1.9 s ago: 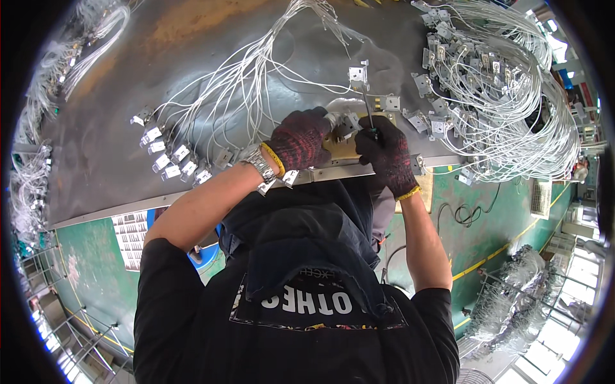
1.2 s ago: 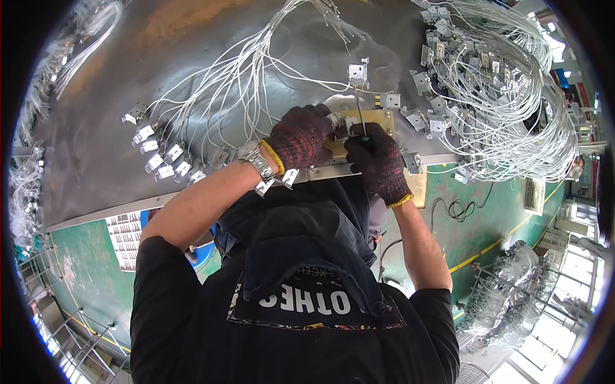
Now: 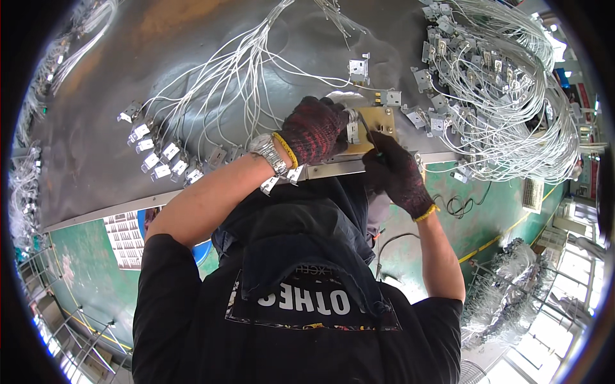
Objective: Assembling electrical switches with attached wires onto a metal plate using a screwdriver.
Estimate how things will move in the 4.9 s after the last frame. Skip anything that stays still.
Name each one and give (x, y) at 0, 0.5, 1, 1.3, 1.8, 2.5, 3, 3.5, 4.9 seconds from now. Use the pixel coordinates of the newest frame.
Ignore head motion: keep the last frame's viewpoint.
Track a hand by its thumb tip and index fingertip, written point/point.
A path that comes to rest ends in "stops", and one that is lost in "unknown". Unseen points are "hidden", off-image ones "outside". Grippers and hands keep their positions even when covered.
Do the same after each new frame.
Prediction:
screwdriver with dark green handle: (372, 140) (371, 149) (370, 147) (371, 150) (392, 124) (374, 119) (367, 128) (362, 129) (359, 140)
metal switch with white wires: (350, 127) (350, 127) (351, 122) (351, 124) (330, 144) hidden hidden hidden hidden
metal switch with white wires: (390, 98) (390, 98) (390, 98) (390, 98) (390, 98) (344, 111) (345, 123) (343, 123) (351, 128)
left hand: (340, 142)/(342, 120) (339, 141)/(351, 119) (340, 136)/(349, 118) (339, 139)/(347, 120) (332, 171)/(330, 135) (314, 134)/(323, 104) (319, 146)/(332, 115) (323, 147)/(332, 115) (339, 126)/(337, 120)
right hand: (369, 167)/(365, 140) (387, 174)/(378, 152) (384, 170)/(375, 149) (382, 170)/(376, 151) (383, 144)/(391, 125) (363, 133)/(365, 125) (354, 143)/(358, 133) (348, 144)/(354, 133) (356, 149)/(354, 136)

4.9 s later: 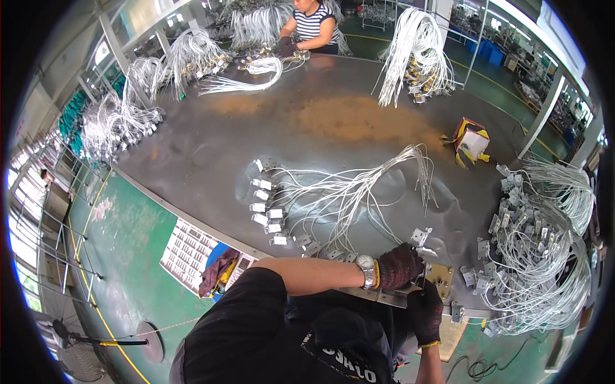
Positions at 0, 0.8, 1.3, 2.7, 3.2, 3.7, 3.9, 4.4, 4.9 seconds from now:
screwdriver with dark green handle: (423, 286) (428, 296) (429, 293) (432, 294) (430, 291) (440, 264) (421, 251) (417, 242) (432, 257)
metal switch with white wires: (421, 276) (424, 276) (425, 275) (427, 276) (427, 274) (413, 284) (401, 291) hidden hidden
metal switch with white wires: (420, 237) (420, 237) (420, 237) (420, 237) (420, 237) (420, 237) (412, 249) (402, 256) (411, 267)
left hand: (413, 273)/(413, 267) (410, 287)/(418, 270) (414, 283)/(418, 271) (418, 277)/(418, 271) (417, 280)/(418, 271) (406, 297)/(408, 276) (394, 305)/(398, 277) (382, 292)/(389, 275) (373, 297)/(381, 288)
right hand: (418, 293)/(421, 282) (431, 313)/(433, 300) (429, 313)/(432, 298) (434, 308)/(434, 298) (434, 305)/(433, 297) (430, 281)/(438, 263) (417, 266)/(425, 247) (408, 257)/(408, 247) (420, 270)/(422, 264)

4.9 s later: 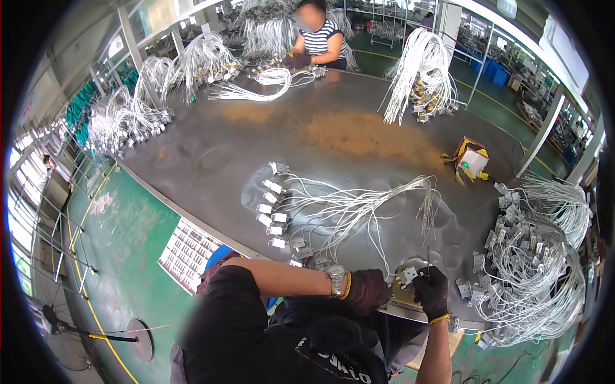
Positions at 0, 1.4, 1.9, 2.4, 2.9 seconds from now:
screwdriver with dark green handle: (428, 268) (429, 272) (421, 277) (417, 278) (415, 281)
left hand: (369, 305)/(377, 297) (390, 298)/(393, 277) (387, 297)/(392, 278) (388, 293)/(397, 276) (394, 297)/(399, 276)

